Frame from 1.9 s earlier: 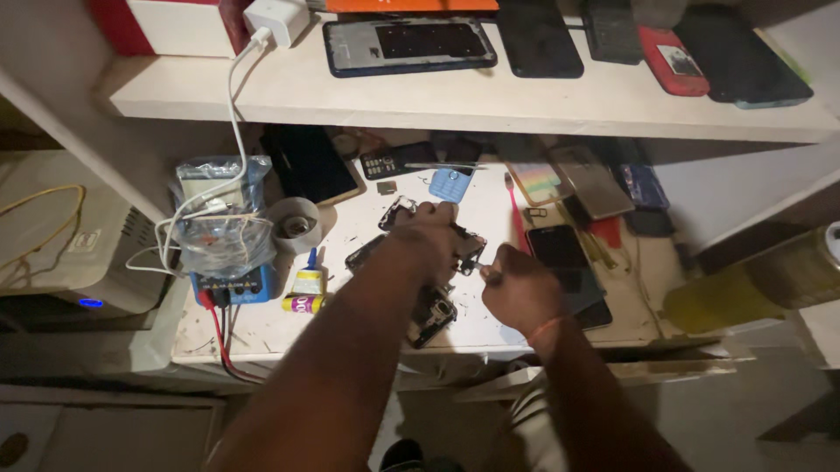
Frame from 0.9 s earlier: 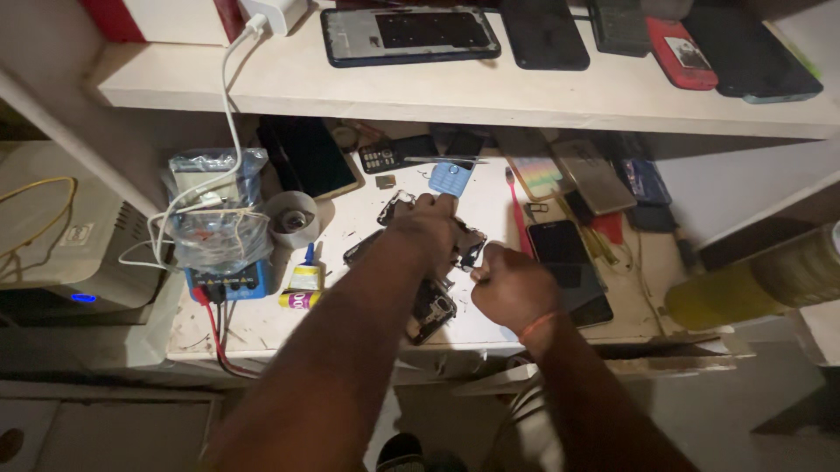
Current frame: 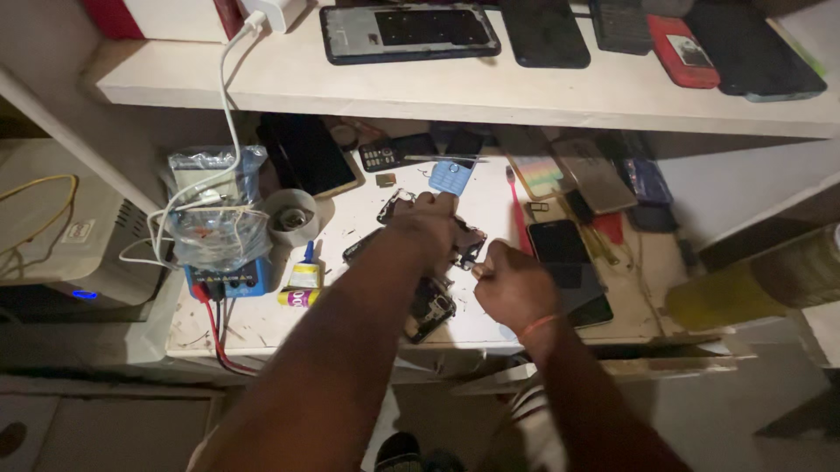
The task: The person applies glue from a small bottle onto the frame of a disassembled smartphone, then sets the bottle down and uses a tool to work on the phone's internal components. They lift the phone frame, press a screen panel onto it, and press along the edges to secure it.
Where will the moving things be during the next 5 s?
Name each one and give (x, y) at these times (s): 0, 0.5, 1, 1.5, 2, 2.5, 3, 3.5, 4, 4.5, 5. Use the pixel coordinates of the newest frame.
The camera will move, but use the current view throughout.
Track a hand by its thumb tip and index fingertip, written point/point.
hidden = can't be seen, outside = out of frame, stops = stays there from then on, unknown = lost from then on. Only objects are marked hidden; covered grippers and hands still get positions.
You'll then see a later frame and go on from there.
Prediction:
phone frame panel, dark on one side and pale on the other: (455, 236) (459, 235) (457, 233) (454, 236) (455, 239) (431, 232) (446, 211) (445, 216) (431, 201) (394, 230) (351, 204)
dark metal scraping tool: (476, 269) (473, 271) (475, 268) (456, 257) (469, 246) (481, 236) (503, 224) (502, 221) (495, 226) (487, 231) (479, 237)
silver tweezers: hidden hidden hidden (434, 265) (434, 265) (434, 265) (434, 265) (434, 265) (434, 265) (434, 265) (411, 255)
left hand: (440, 275)/(474, 242) (440, 270)/(463, 240) (439, 263)/(448, 216) (433, 255)/(451, 240) (440, 258)/(450, 238) (388, 198)/(391, 182) (418, 188)/(404, 180) (417, 152)/(413, 186) (374, 179)/(385, 187) (320, 236)/(338, 238) (301, 241)/(303, 221)
right hand: (478, 268)/(488, 262) (479, 277)/(481, 263) (464, 269)/(479, 259) (459, 277)/(457, 252) (503, 240)/(503, 245) (458, 251)/(482, 230) (477, 230)/(497, 225) (484, 226)/(492, 221) (512, 211)/(501, 218) (485, 232)/(457, 233) (439, 265)/(447, 270)

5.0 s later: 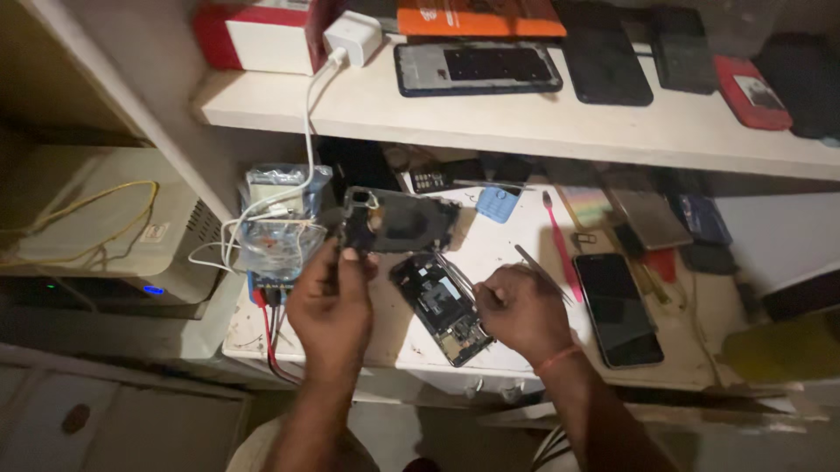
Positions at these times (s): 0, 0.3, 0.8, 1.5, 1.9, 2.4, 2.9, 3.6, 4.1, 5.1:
phone frame panel, dark on one side and pale on the other: (399, 223) (398, 224) (447, 247) (443, 284) (447, 301) (453, 304) (448, 302) (448, 296) (446, 296) (444, 289)
opened smartphone body with exposed circuitry: (442, 308) (442, 308) (442, 308) (442, 308) (442, 308) (442, 327) (440, 323) (433, 322) (431, 320) (437, 312)
silver tweezers: (458, 277) (466, 271) (497, 245) stops
left hand: (349, 255)/(352, 236) (350, 256)/(355, 238) (418, 280)/(419, 258) (386, 263)/(391, 250) (357, 253)/(357, 241) (405, 297)/(404, 278) (428, 297)/(395, 266) (426, 296)/(402, 272) (425, 297)/(404, 268) (415, 291)/(397, 288)
right hand: (478, 289)/(486, 295) (493, 280)/(496, 282) (523, 254)/(477, 259) (493, 303)/(481, 280) (493, 309)/(478, 292) (498, 303)/(485, 292) (478, 308)/(482, 287) (449, 355)/(477, 289) (446, 352)/(476, 297) (478, 331)/(450, 275)

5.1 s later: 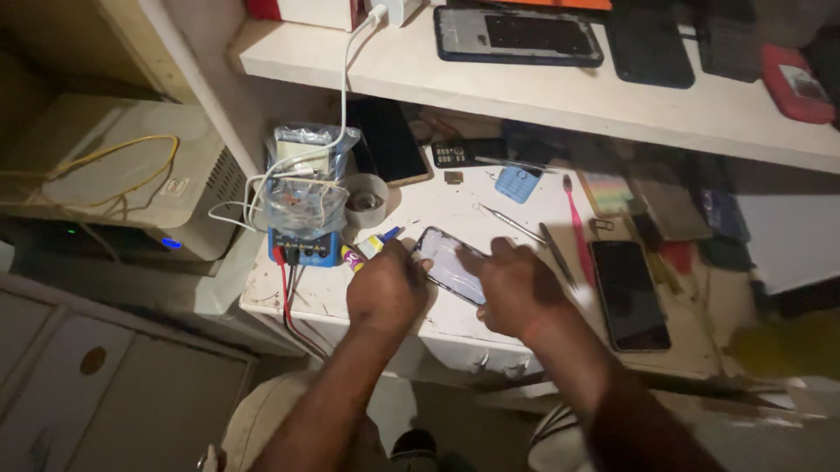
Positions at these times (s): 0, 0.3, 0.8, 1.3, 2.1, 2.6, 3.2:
left hand: (425, 266)/(407, 261) (432, 279)/(439, 232) (428, 296)/(425, 255) (427, 299)/(427, 259) (431, 300)/(429, 260) (425, 289)/(428, 260) (433, 287)/(424, 244)
right hand: (484, 309)/(460, 253) (484, 308)/(453, 249) (478, 319)/(481, 275) (434, 317)/(434, 259) (513, 302)/(506, 256) (498, 295)/(491, 263) (477, 287)/(486, 240)

